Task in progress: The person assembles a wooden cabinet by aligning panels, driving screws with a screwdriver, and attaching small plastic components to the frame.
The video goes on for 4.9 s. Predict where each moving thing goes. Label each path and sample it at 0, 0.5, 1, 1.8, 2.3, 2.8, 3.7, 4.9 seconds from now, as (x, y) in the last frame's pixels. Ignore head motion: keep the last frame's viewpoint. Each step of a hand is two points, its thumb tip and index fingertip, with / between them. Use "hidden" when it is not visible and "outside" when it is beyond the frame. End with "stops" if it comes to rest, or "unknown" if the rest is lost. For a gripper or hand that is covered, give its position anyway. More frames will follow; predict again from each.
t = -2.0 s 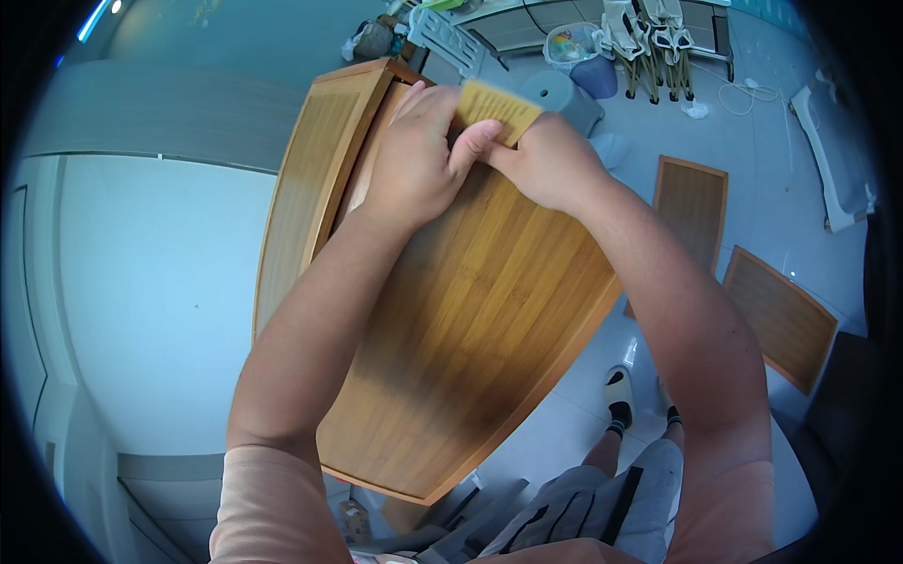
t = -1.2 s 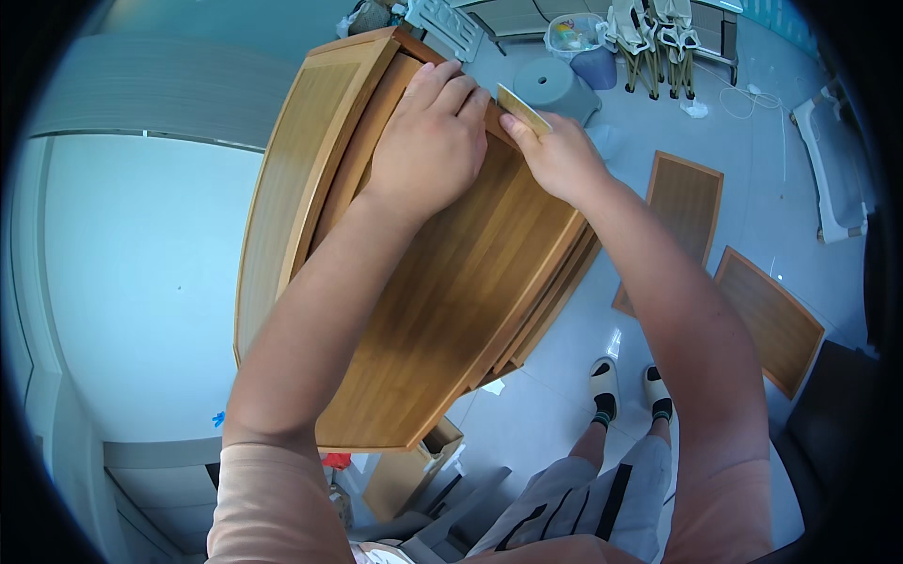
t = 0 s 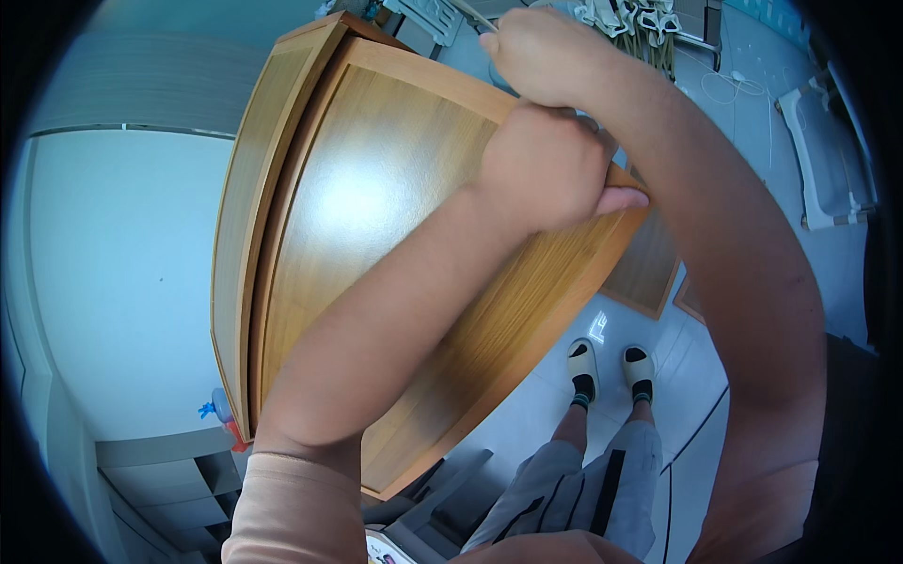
wooden cabinet door panel: (416, 247) (423, 244) (421, 260) (381, 229) (365, 224) (360, 215) (368, 214) (368, 222)
yellow card in plastic sleeve: (477, 18) (369, 24) (320, 42) (352, 57) (371, 79) (369, 80) (363, 85) (425, 92)
left hand: (623, 195)/(589, 156) (616, 147)/(603, 107) (635, 176)/(630, 130) (577, 156)/(567, 129) (558, 143)/(556, 122) (577, 152)/(564, 125) (551, 168)/(546, 150) (533, 150)/(539, 134)
right hand: (472, 47)/(508, 61) (445, 30)/(453, 37) (403, 57)/(418, 52) (414, 69)/(427, 71) (409, 71)/(419, 75) (407, 66)/(433, 74) (405, 80)/(404, 45) (483, 78)/(479, 60)

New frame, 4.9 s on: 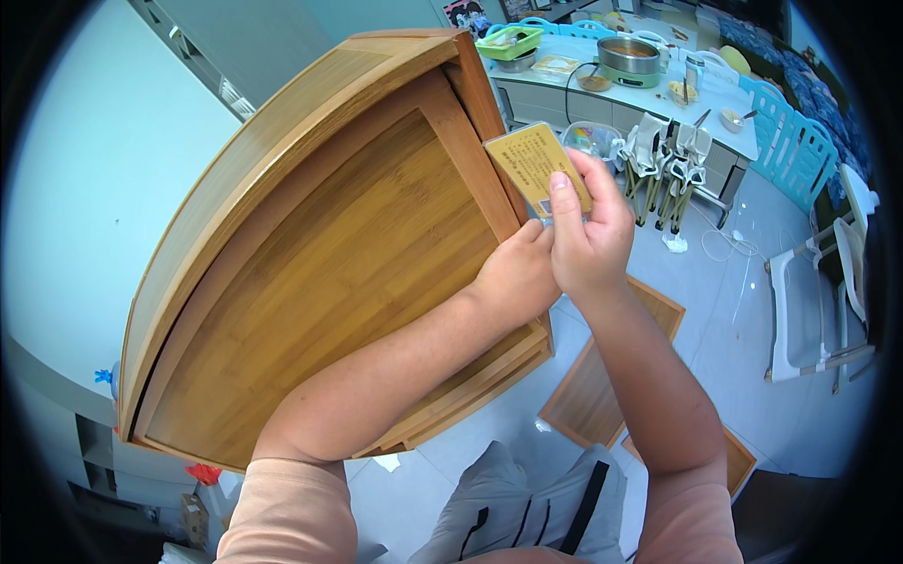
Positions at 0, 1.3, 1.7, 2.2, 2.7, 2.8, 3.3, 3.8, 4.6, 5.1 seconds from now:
wooden cabinet door panel: (339, 282) (297, 348) (297, 348) (297, 348) (297, 348) (297, 348) (297, 348) (297, 348) (301, 273) (310, 298)
small black screwdriver: hidden hidden outside outside outside outside (200, 518) (580, 278) (547, 127) (542, 67)
left hand: (552, 273)/(563, 257) (207, 494)/(218, 489) outside unknown
right hand: (558, 180)/(560, 159) (240, 485)/(234, 468) outside outside outside outside (235, 512)/(227, 499) (570, 289)/(571, 290) (550, 142)/(552, 120) (545, 78)/(544, 53)

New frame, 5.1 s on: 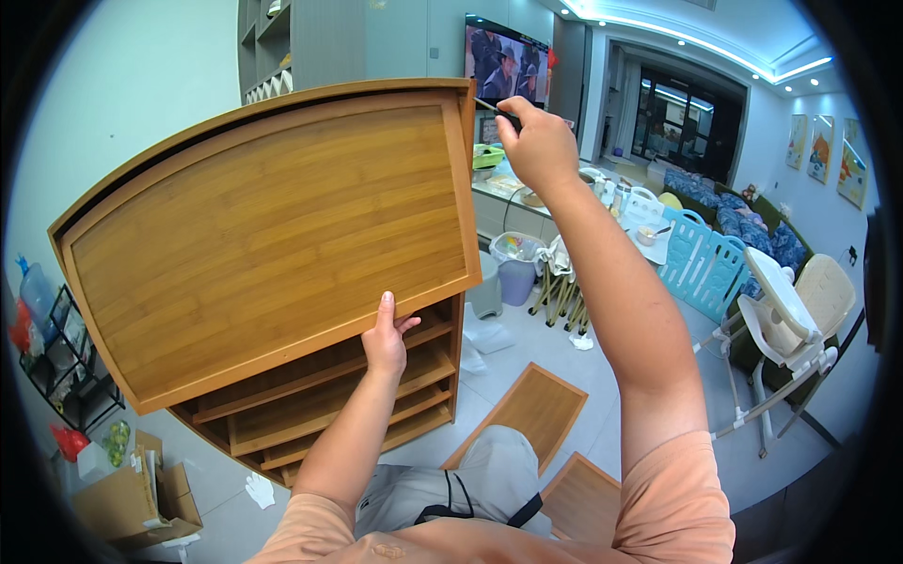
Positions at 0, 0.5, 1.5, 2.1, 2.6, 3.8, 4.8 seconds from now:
wooden cabinet door panel: (282, 240) (280, 247) (279, 252) (277, 261) (286, 254) (296, 256) (274, 237)
small black screwdriver: (502, 114) (480, 107) (485, 98) (502, 121) hidden hidden (505, 130)
left hand: (387, 294)/(397, 288) (399, 297)/(408, 291) (404, 307)/(415, 304) (404, 321)/(413, 312) (401, 326)/(408, 316) (350, 350)/(360, 341) (180, 363)/(193, 347)
right hand: (502, 120)/(505, 112) (483, 113)/(490, 108) (482, 95)/(490, 98) (508, 135)/(507, 120) (483, 143)/(472, 158) (510, 177)/(498, 171) (487, 128)/(479, 135)

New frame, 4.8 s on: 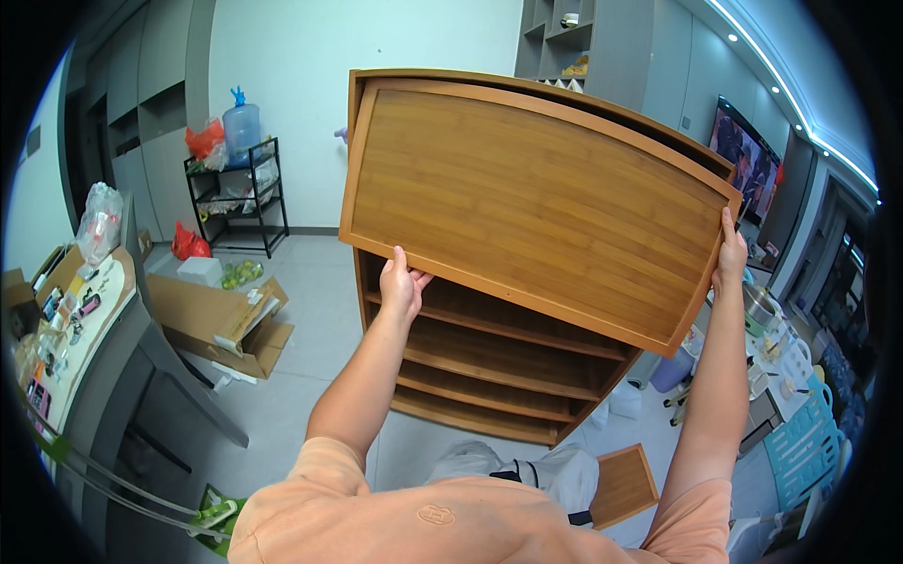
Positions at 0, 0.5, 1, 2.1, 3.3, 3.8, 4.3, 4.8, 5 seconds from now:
wooden cabinet door panel: (536, 204) (530, 203) (541, 210) (550, 226) (560, 222) (563, 224) (551, 219) (534, 195) (535, 188)
small black screwdriver: (738, 219) (736, 215) (717, 209) (714, 200) (721, 189) (718, 186) (720, 203) (717, 217) (663, 233)
left hand: (394, 247)/(411, 244) (390, 254)/(405, 250) (340, 232)/(330, 238) (678, 167)/(687, 144) (700, 171)/(721, 175) (697, 164)/(710, 151) (680, 161)/(681, 134) (570, 211)/(582, 176) (490, 248)/(488, 207)
right hand: (727, 211)/(718, 214) (722, 204)/(713, 209) (702, 197)/(693, 212) (697, 192)/(694, 205) (702, 178)/(708, 197) (698, 179)/(710, 201) (703, 187)/(716, 217) (706, 203)/(713, 227) (657, 226)/(663, 241)

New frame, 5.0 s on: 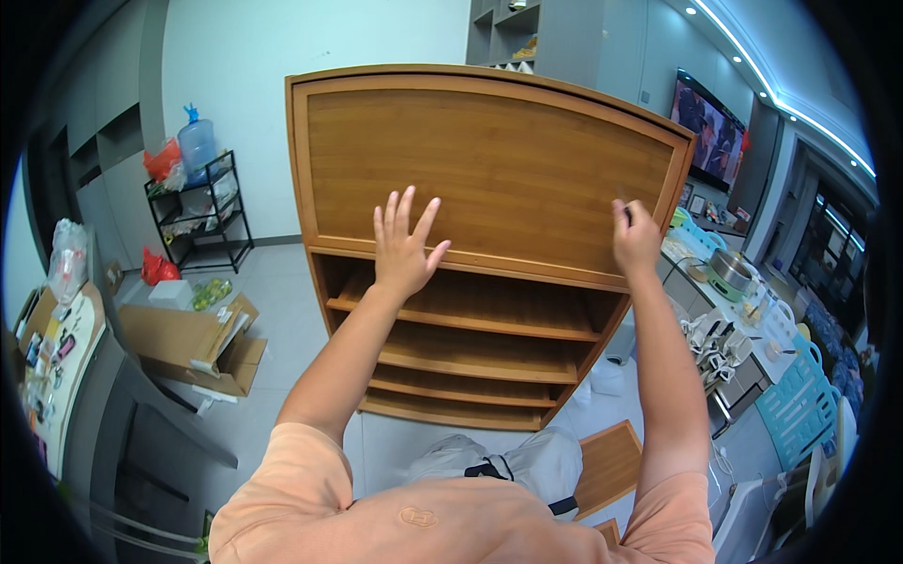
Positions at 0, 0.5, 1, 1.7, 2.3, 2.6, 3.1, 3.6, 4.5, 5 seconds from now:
wooden cabinet door panel: (487, 176) (483, 177) (477, 183) (485, 193) (293, 137) stops
small black screwdriver: (625, 210) (539, 278) (539, 283) (553, 282) (359, 223) (130, 272) (69, 361) (84, 400) (69, 385) (69, 385)
left hand: (446, 242)/(438, 201) (400, 267)/(405, 226) (395, 264)/(399, 243) (418, 273)/(423, 250) (319, 253)/(332, 260) (119, 328)/(127, 341) unknown
right hand: (617, 203)/(626, 218) (535, 282)/(548, 266) (544, 284)/(548, 262) (551, 287)/(563, 263) (378, 267)/(365, 259) (178, 304)/(179, 299) (97, 369)/(104, 367) (109, 407)/(108, 404) (85, 423)/(87, 427) (109, 346)/(109, 344)

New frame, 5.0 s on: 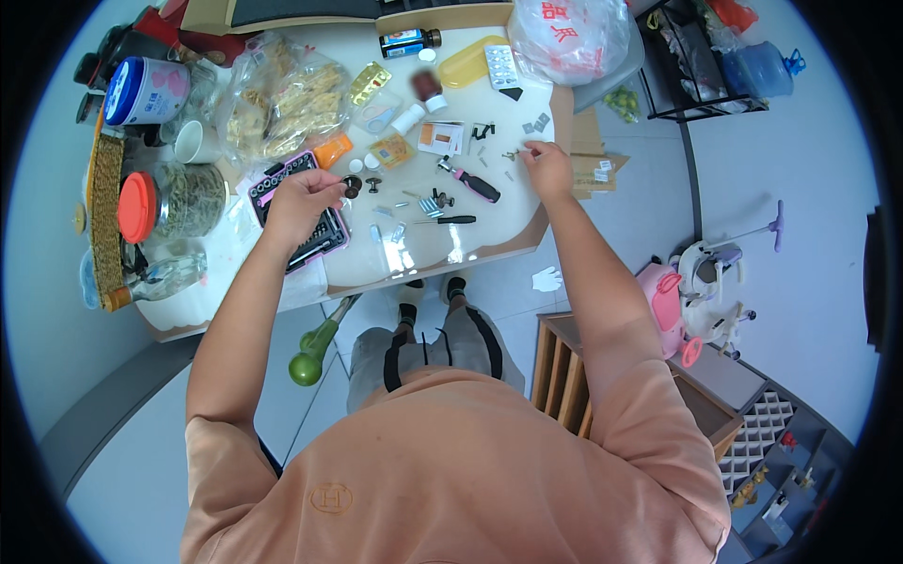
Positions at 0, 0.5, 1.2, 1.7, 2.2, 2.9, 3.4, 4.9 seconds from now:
dark round knob: (351, 186) (369, 177) (361, 187) (359, 185) (497, 236) (589, 451) hidden hidden
small silver screw: (514, 154) (505, 155) hidden hidden (572, 277) (601, 477) hidden hidden
left hand: (342, 189)/(343, 188) (356, 181)/(360, 177) (349, 193)/(352, 188) (346, 190)/(344, 191) (484, 247)/(494, 230) (597, 453)/(598, 455) (590, 430)/(592, 430) (608, 378)/(613, 367)
right hand: (524, 154)/(525, 147) (506, 155)/(509, 154) (502, 156)/(506, 155) (513, 156)/(513, 152) (574, 266)/(559, 269) (589, 455)/(596, 447) (563, 487)/(563, 482) (579, 458)/(574, 461)

